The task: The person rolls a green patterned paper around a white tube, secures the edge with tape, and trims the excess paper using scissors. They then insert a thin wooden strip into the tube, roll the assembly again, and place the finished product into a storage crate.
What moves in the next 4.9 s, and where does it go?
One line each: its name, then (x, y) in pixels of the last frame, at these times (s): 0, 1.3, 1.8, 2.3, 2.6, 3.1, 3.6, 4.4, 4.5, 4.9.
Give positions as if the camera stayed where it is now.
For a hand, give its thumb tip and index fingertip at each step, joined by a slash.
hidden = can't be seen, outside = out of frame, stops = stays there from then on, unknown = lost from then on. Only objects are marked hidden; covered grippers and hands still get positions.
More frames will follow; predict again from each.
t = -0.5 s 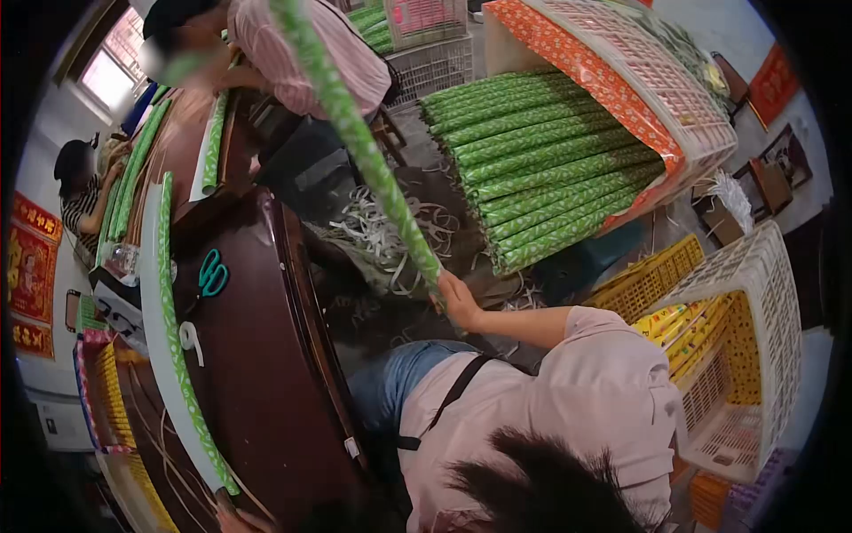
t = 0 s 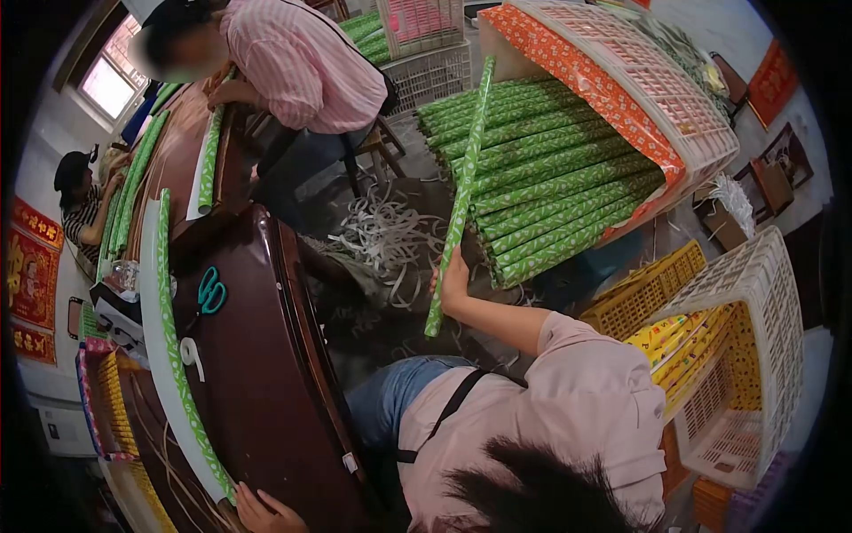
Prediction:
partly rolled green patterned paper with white backing: (170, 346) (170, 346) (177, 364) (273, 501) (321, 484) (317, 446) (332, 496) (315, 487) (312, 486) (306, 474)
left hand: (249, 481)/(235, 468) (257, 478)/(241, 468) (201, 417)/(181, 412) outside outside outside outside outside stops
right hand: (458, 245)/(440, 259) (316, 173)/(313, 162) (165, 298)/(161, 297) (242, 413)/(232, 432) (299, 424)/(291, 444) (306, 424)/(291, 432) (309, 420)/(288, 435) (300, 425)/(278, 430) (300, 426)/(279, 429) (295, 427)/(268, 432)

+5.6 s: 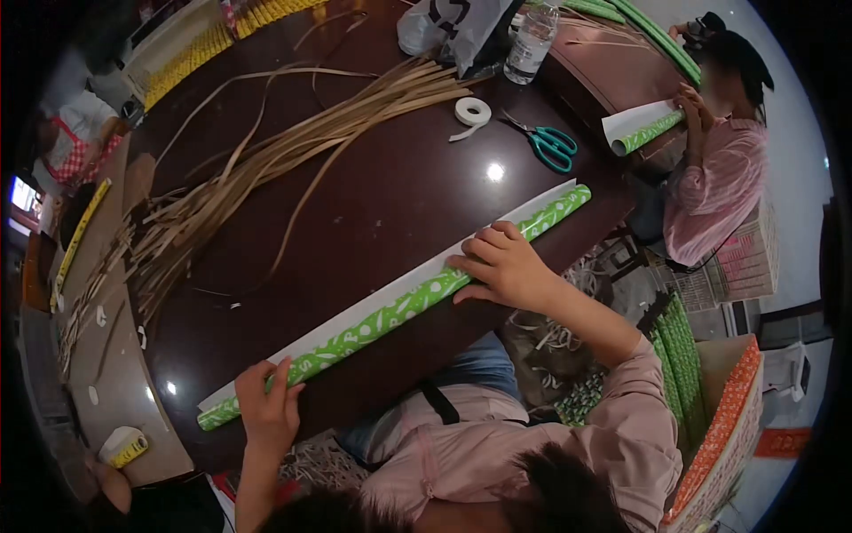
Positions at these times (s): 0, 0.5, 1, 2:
partly rolled green patterned paper with white backing: (394, 313) (388, 311) (340, 345) (281, 385)
white tape roll: (473, 112) (473, 112) (464, 111) (220, 380)
right hand: (460, 297)/(455, 263) (487, 139)/(475, 122) (481, 114)/(468, 102) (217, 369)/(213, 363)

